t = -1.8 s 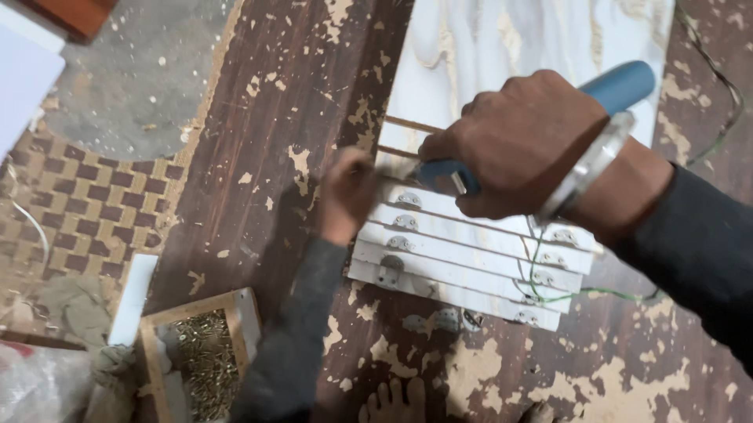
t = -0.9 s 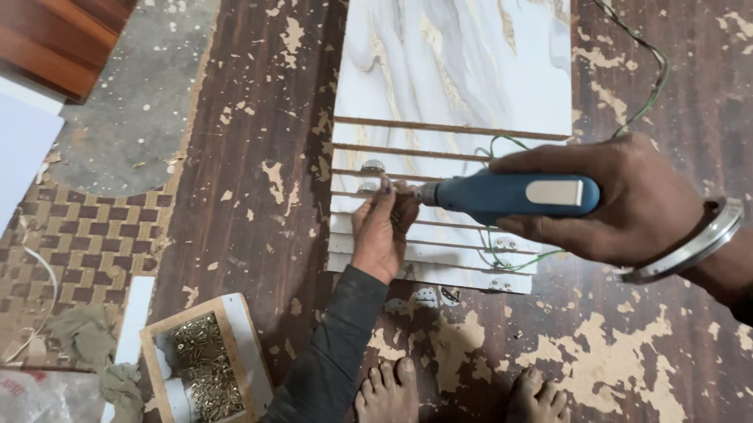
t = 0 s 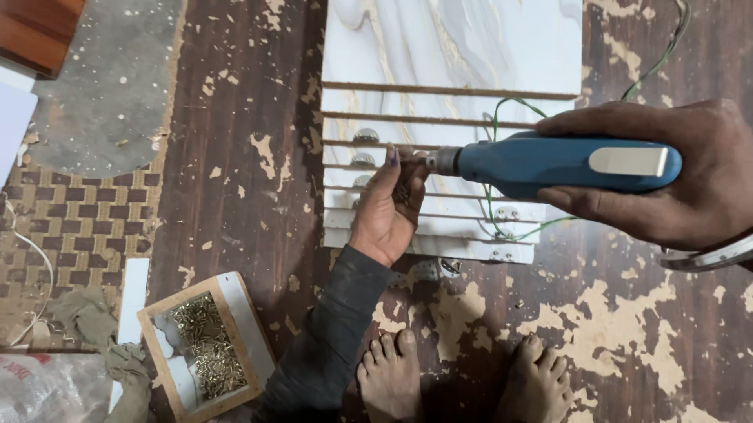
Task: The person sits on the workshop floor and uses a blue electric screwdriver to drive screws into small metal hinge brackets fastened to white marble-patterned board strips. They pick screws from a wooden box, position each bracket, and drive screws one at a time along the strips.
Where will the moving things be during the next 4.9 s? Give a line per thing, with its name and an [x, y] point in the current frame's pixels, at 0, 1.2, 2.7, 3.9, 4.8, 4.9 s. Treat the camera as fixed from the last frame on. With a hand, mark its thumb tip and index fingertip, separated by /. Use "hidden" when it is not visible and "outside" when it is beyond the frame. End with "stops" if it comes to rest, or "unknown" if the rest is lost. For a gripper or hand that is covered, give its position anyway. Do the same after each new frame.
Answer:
blue electric drill: [559, 165] [742, 122] [677, 102] [616, 60] [623, 76] [618, 88]
small brass screw: [400, 157] [558, 110] [539, 116] hidden hidden hidden
left hand: [395, 161]/[404, 157] [509, 138]/[503, 130] [520, 135]/[514, 132] [519, 130]/[514, 130] [513, 137]/[515, 132] [517, 136]/[515, 134]
right hand: [564, 202]/[553, 132] [717, 134]/[737, 71] [651, 122]/[650, 89] [606, 90]/[600, 36] [614, 112]/[592, 63] [632, 110]/[609, 79]

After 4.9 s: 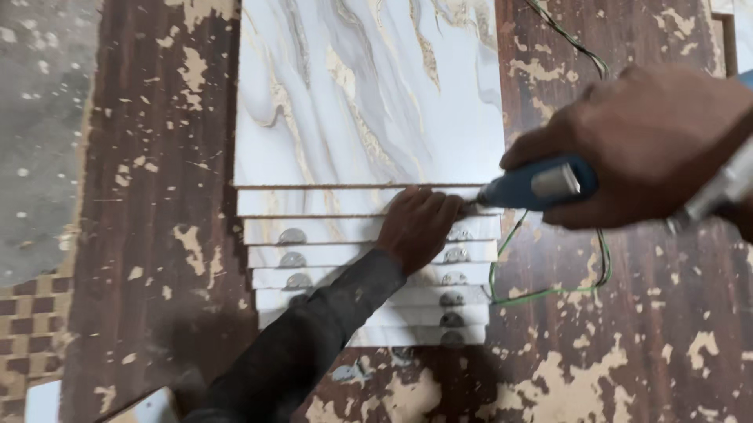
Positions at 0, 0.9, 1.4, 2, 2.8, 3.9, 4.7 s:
blue electric drill: [541, 184] [542, 241] [536, 203] [584, 245] [570, 217] [594, 264] [574, 212]
small brass screw: hidden hidden hidden hidden [407, 236] [429, 210] [461, 210]
left hand: [456, 213]/[454, 210] [452, 237]/[453, 230] [452, 223]/[454, 218] [388, 229]/[392, 223] [403, 235]/[414, 233] [423, 207]/[436, 207] [440, 209]/[464, 198]
right hand: [556, 212]/[532, 171] [590, 257]/[534, 231] [546, 232]/[526, 178] [581, 268]/[586, 203] [560, 250]/[572, 186] [595, 303]/[595, 236] [575, 245]/[571, 180]

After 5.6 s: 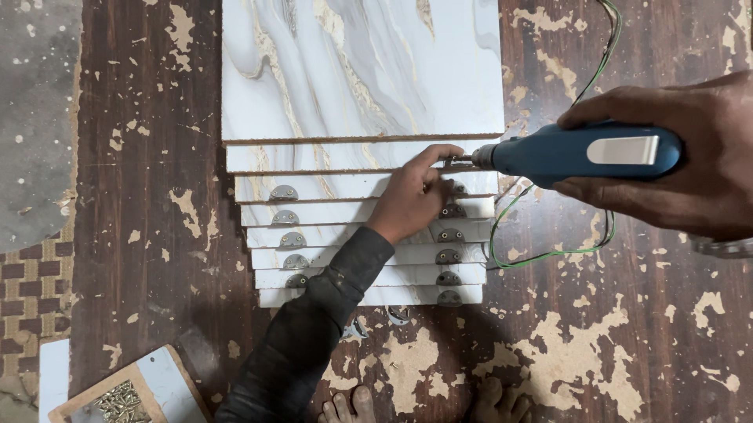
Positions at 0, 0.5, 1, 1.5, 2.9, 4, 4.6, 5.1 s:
blue electric drill: [582, 155] [584, 135] [525, 98] [493, 112] [508, 151] [561, 115] [497, 123] [527, 125]
left hand: [445, 186]/[459, 153] [449, 168]/[441, 162] [448, 170]/[442, 169] [449, 171]/[444, 165] [512, 199]/[512, 144] [490, 201]/[478, 175] [317, 214]/[320, 208] [345, 241]/[360, 233]
right hand: [585, 196]/[575, 128] [575, 173]/[557, 112] [526, 152]/[523, 87] [495, 142]/[484, 81] [511, 181]/[481, 126] [487, 155]/[500, 145] [490, 154]/[495, 90] [523, 165]/[544, 110]

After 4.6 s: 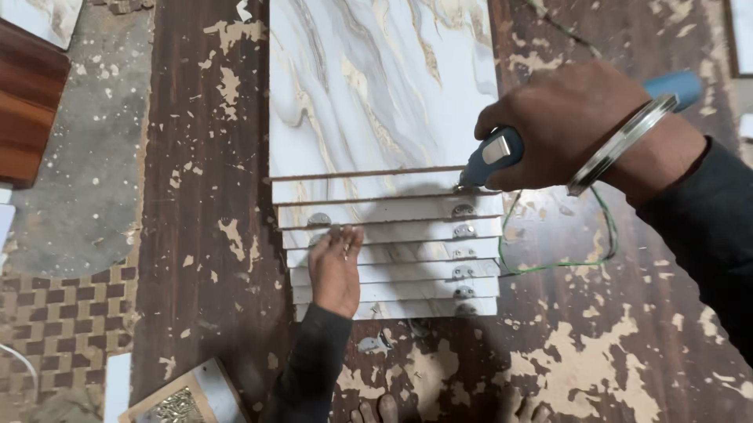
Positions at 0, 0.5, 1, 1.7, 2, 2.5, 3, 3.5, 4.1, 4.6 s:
blue electric drill: [497, 156] [522, 156] [532, 156] [538, 166] [533, 166] [544, 187] [522, 261] [493, 279] [466, 291] [460, 276]
long thin screw: hidden [376, 273] [378, 278] [378, 286] [374, 277] [383, 271] [400, 236] [385, 241] [368, 262] hidden
left hand: [344, 237]/[347, 232] [370, 260]/[382, 253] [375, 268]/[385, 257] [375, 276]/[386, 265] [379, 276]/[384, 269] [381, 271]/[384, 266] [384, 242]/[388, 232] [371, 243]/[380, 242] [350, 255]/[371, 258] [261, 289]/[267, 281]
right hand: [492, 181]/[493, 130] [521, 189]/[536, 143] [523, 193]/[542, 135] [526, 193]/[548, 133] [528, 193]/[545, 136] [537, 206]/[542, 156] [527, 291]/[518, 228] [505, 313]/[493, 251] [476, 324]/[465, 258] [459, 306]/[453, 244]

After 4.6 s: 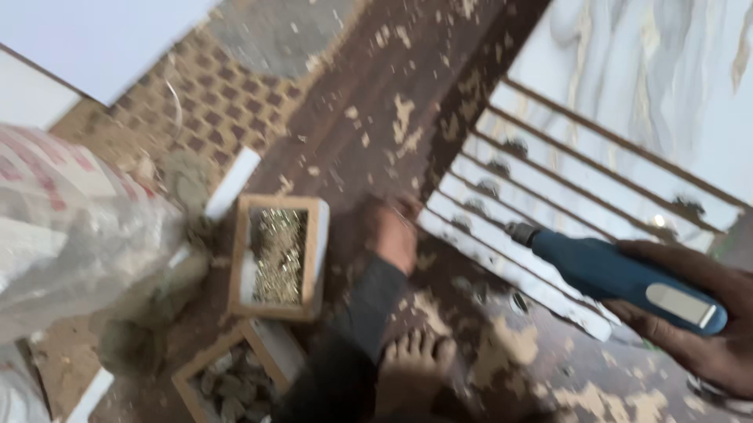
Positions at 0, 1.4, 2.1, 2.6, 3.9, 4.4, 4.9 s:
blue electric drill: [624, 280] [609, 281] [593, 288] [609, 298] [616, 303] [622, 313] [620, 323]
left hand: [390, 179]/[396, 176] [409, 185]/[420, 183] [466, 204]/[488, 204] [315, 98]/[352, 83] [300, 260]/[294, 261] [270, 245]/[292, 241] [258, 242]/[268, 236]
right hand: [608, 305]/[632, 249] [607, 308]/[626, 255] [595, 320]/[608, 273] [605, 323]/[624, 278] [609, 326]/[625, 282] [609, 331]/[627, 287] [608, 344]/[625, 298]

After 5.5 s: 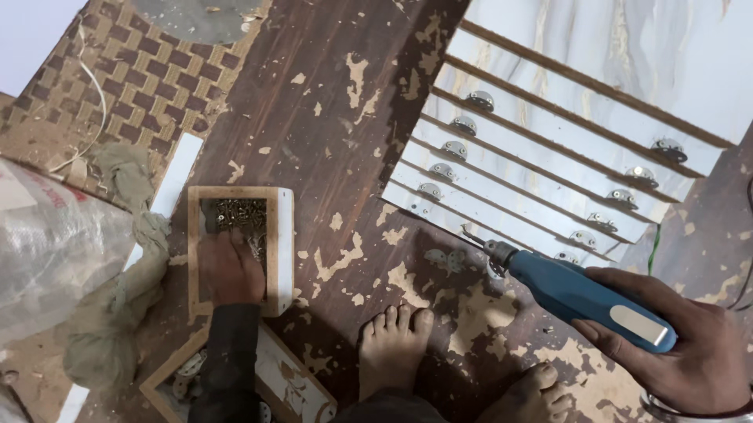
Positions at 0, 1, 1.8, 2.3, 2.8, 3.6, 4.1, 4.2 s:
blue electric drill: [585, 300] [598, 304] [583, 319] [588, 325] [603, 328] [706, 129] [663, 104] [659, 104]
half-round metal bracket: hidden [439, 259] [439, 259] [439, 259] [439, 259] [490, 86] stops
handful of brass screws: hidden [336, 212] [454, 234] [454, 224] hidden hidden hidden hidden
small brass screw: hidden hidden [464, 200] [466, 192] [471, 195] [517, 78] [505, 73] [505, 73]
left hand: [239, 231]/[237, 240] [317, 203]/[317, 208] [461, 201]/[472, 206] [458, 192]/[472, 193] [420, 267]/[418, 247] [485, 84]/[480, 75] [488, 85]/[479, 81] [486, 85]/[479, 82]
right hand: [584, 324]/[603, 277] [599, 325]/[625, 283] [581, 345]/[606, 301] [599, 365]/[590, 291] [623, 360]/[620, 296] [684, 165]/[724, 96] [640, 138]/[665, 78] [640, 134]/[666, 77]

